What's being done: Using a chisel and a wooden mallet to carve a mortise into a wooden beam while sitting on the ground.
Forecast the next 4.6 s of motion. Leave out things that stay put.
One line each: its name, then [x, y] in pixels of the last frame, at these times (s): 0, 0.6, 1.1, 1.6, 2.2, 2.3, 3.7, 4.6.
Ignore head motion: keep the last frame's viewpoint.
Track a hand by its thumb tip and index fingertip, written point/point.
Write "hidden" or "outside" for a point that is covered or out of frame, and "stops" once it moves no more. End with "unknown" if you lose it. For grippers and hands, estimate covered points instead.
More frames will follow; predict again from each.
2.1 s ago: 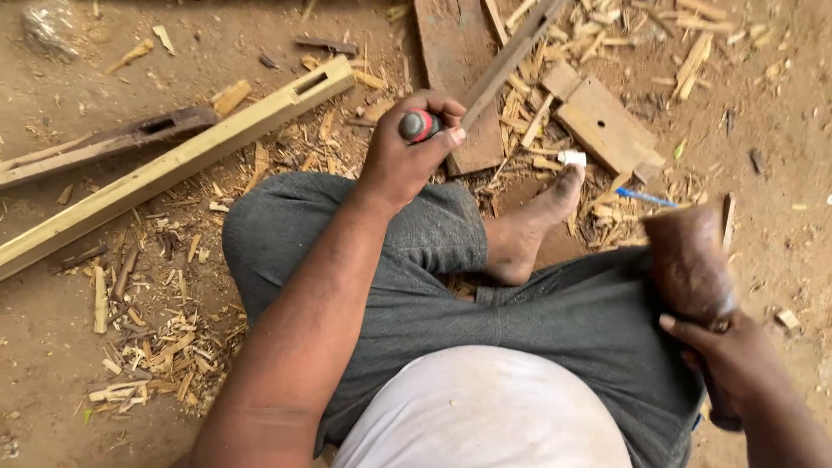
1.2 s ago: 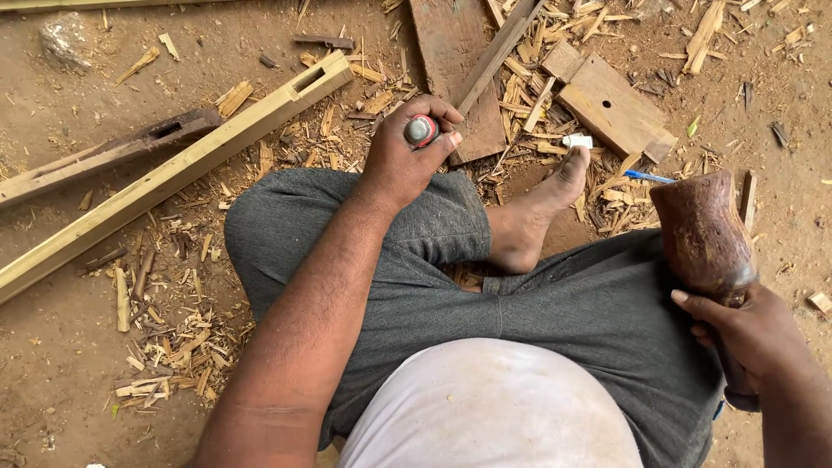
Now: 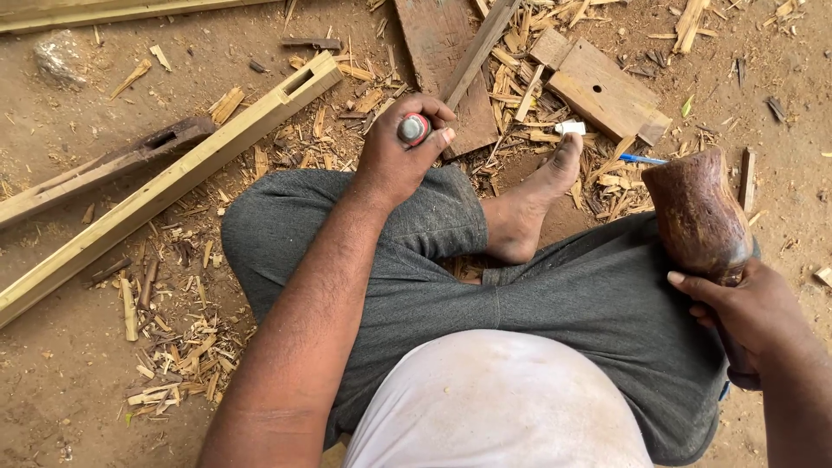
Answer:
chisel with red and black handle: [413, 129] [412, 131] [417, 130] hidden hidden hidden [420, 113] [402, 104]
wooden mallet: [706, 238] [692, 242] [628, 91] [537, 92] [493, 130] [498, 117] [733, 252] [726, 240]
left hand: [453, 134]/[448, 120] [450, 135]/[444, 122] [446, 133]/[447, 118] [456, 137]/[443, 112] [454, 135]/[450, 115] [455, 134]/[458, 116] [435, 140]/[424, 131] [433, 120]/[397, 111]
right hand: [674, 283]/[700, 284] [658, 289]/[687, 279] [549, 197]/[594, 139] [505, 179]/[559, 73] [535, 177]/[557, 109] [541, 182]/[563, 112] [698, 291]/[711, 291] [691, 283]/[703, 285]

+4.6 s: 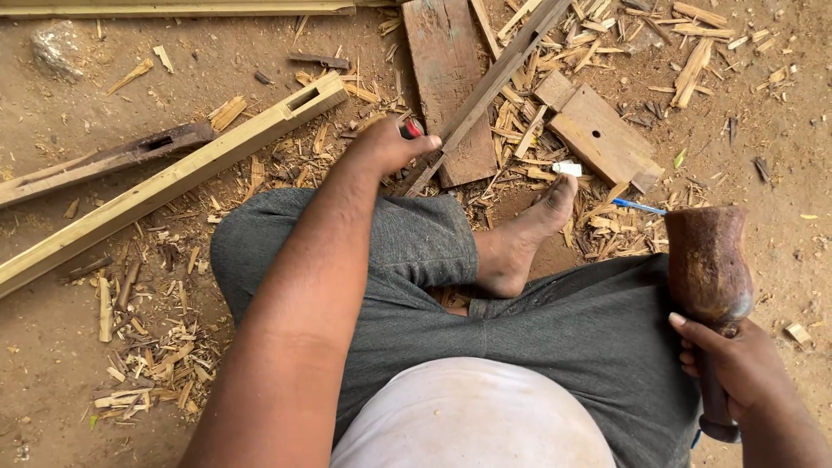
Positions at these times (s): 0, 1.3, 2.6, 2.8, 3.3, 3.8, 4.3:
chisel with red and black handle: [411, 130] [433, 151] [446, 166] [447, 168] [450, 168] [461, 162] [399, 120]
wooden mallet: [711, 286] [697, 290] [531, 207] [538, 154] [577, 209] [715, 281] [706, 274]
dark brown mortised wooden beam: [498, 75] [535, 85] stops
left hand: [439, 148]/[405, 136] [474, 165]/[462, 140] [481, 180]/[482, 161] [470, 182]/[467, 151] [463, 183]/[469, 167] [472, 183]/[473, 174] [420, 131]/[413, 118]
right hand: [676, 325]/[688, 328] [662, 326]/[677, 331] [548, 254]/[588, 201] [543, 240]/[588, 182] [576, 281]/[609, 227] [667, 321]/[690, 313] [664, 314]/[679, 313]

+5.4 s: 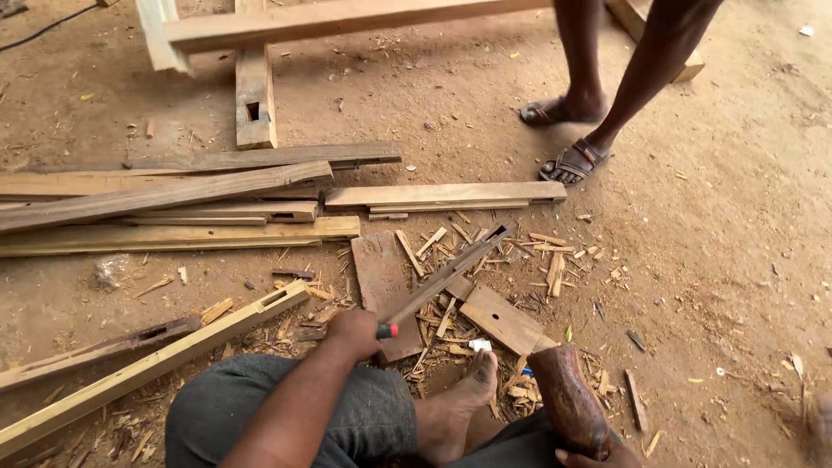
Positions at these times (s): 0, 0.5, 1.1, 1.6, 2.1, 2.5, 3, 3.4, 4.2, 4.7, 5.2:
chisel with red and black handle: [382, 331] [373, 299] [379, 312] [377, 314] [391, 321] [400, 334] hidden hidden [368, 310] [389, 323] [396, 323]
wooden mallet: hidden [586, 404] [606, 407] [609, 406] [606, 401] [456, 344] [464, 332] [455, 353] [635, 429] stops
dark brown mortised wooden beam: [438, 282] [390, 256] [390, 256] [390, 256] [390, 256] [390, 256] [390, 256] [390, 256] [390, 256] [450, 278] [459, 285]
left hand: [378, 345]/[370, 340] [391, 298]/[381, 293] [391, 322]/[392, 311] [393, 325]/[392, 315] [404, 331]/[405, 323] [418, 342]/[416, 325] [432, 345]/[433, 322] [437, 339]/[439, 326] [364, 279]/[362, 280] [411, 340]/[397, 333] [405, 339]/[398, 324]

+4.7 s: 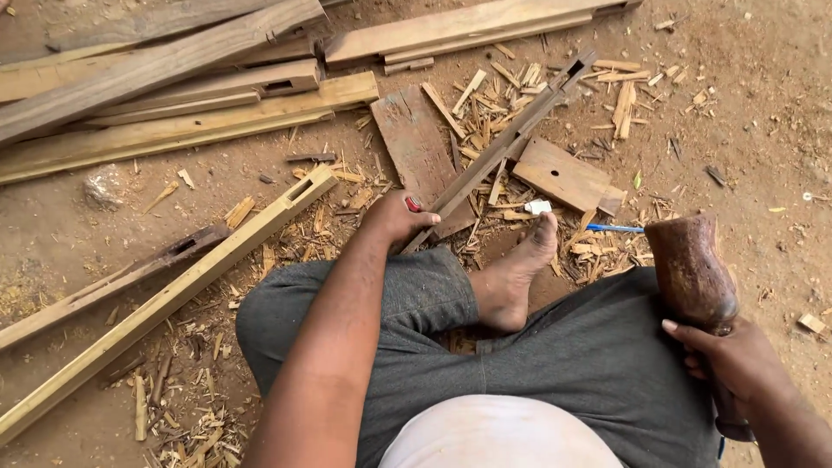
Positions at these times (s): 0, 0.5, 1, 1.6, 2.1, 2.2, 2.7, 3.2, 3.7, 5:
chisel with red and black handle: [411, 205] [419, 203] [389, 202] [412, 185] [402, 219] [401, 212] [392, 180] [435, 208] [439, 208] hidden
wooden mallet: [698, 291] [702, 296] [699, 293] [699, 291] [670, 284] [674, 283] [686, 279] [692, 282] [690, 282] [488, 245]
dark brown mortised wooden beam: [494, 155] [498, 154] [498, 153] [498, 153] [491, 141] [481, 124] [470, 137] stops
left hand: [440, 222]/[422, 215] [433, 222]/[421, 204] [409, 213]/[400, 212] [445, 190]/[426, 167] [432, 239]/[399, 208] [427, 225]/[381, 190] [427, 193]/[402, 186] [452, 225]/[449, 213] [454, 225]/[451, 216] [468, 230]/[466, 207]
right hand: [671, 333]/[686, 339] [672, 335]/[689, 343] [671, 335]/[690, 346] [674, 329]/[689, 335] [645, 322]/[660, 319] [646, 325]/[662, 325] [659, 324]/[674, 326] [665, 326]/[685, 328] [663, 326]/[687, 328] [509, 293]/[527, 252]

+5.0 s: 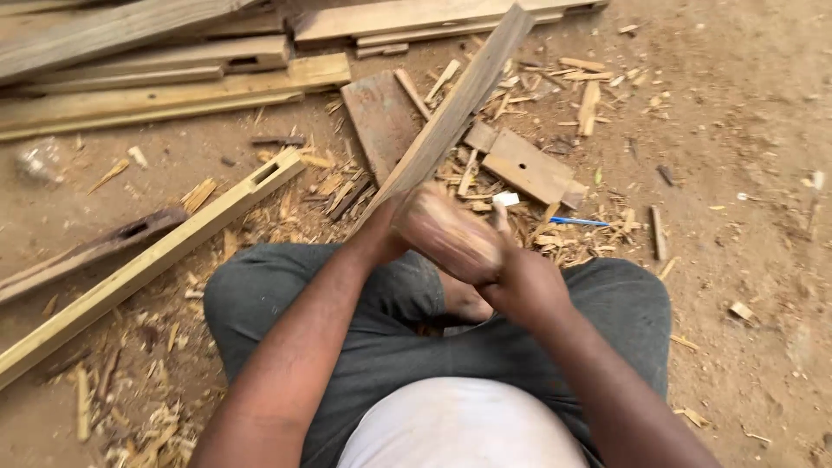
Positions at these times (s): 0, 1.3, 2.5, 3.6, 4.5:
chisel with red and black handle: hidden [439, 242] [459, 243] [451, 239] [426, 210]
wooden mallet: [460, 242] [633, 286] [642, 282] [631, 290] [527, 247]
left hand: [441, 226]/[438, 203] [457, 251]/[455, 246] [477, 259]/[473, 244] [461, 242]/[456, 233] [438, 221]/[438, 212]
right hand: [481, 289]/[498, 249] [616, 328]/[632, 320] [627, 325]/[650, 326] [615, 331]/[647, 322] [519, 303]/[549, 268]

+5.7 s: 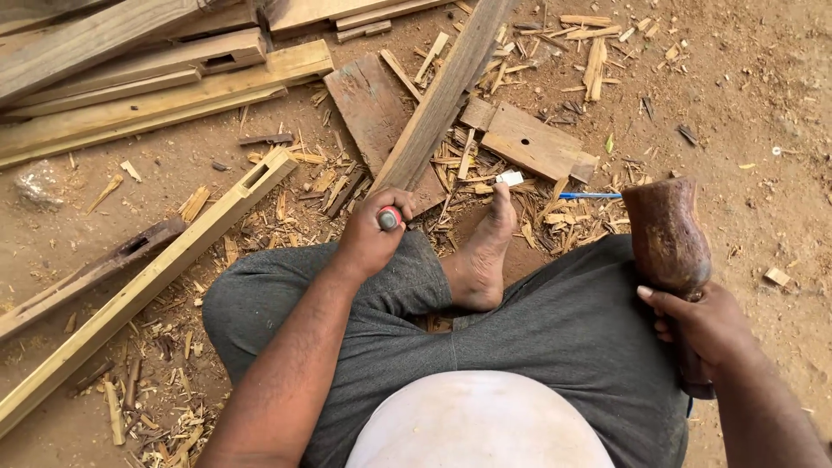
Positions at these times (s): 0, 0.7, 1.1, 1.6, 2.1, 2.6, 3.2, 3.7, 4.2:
chisel with red and black handle: [389, 218] [404, 213] [387, 182] [364, 141] [397, 175] [369, 164] [399, 195] [382, 177] [366, 180]
wooden mallet: [672, 256] [640, 246] [466, 234] [673, 266] [661, 257] [658, 254] [658, 245] [644, 247] [642, 244]
left hand: [399, 225]/[407, 217] [410, 211]/[415, 202] [427, 208]/[419, 190] [397, 139]/[379, 129] [411, 196]/[413, 181] [390, 171]/[382, 151] [415, 203]/[415, 193] [405, 182]/[401, 173] [378, 173]/[365, 157]
right hand: [643, 297]/[659, 303] [617, 291]/[646, 267] [490, 275]/[503, 230] [651, 318]/[678, 324] [640, 308]/[659, 306] [637, 304]/[660, 303] [637, 297]/[656, 293] [622, 300]/[653, 289] [624, 301]/[649, 293]

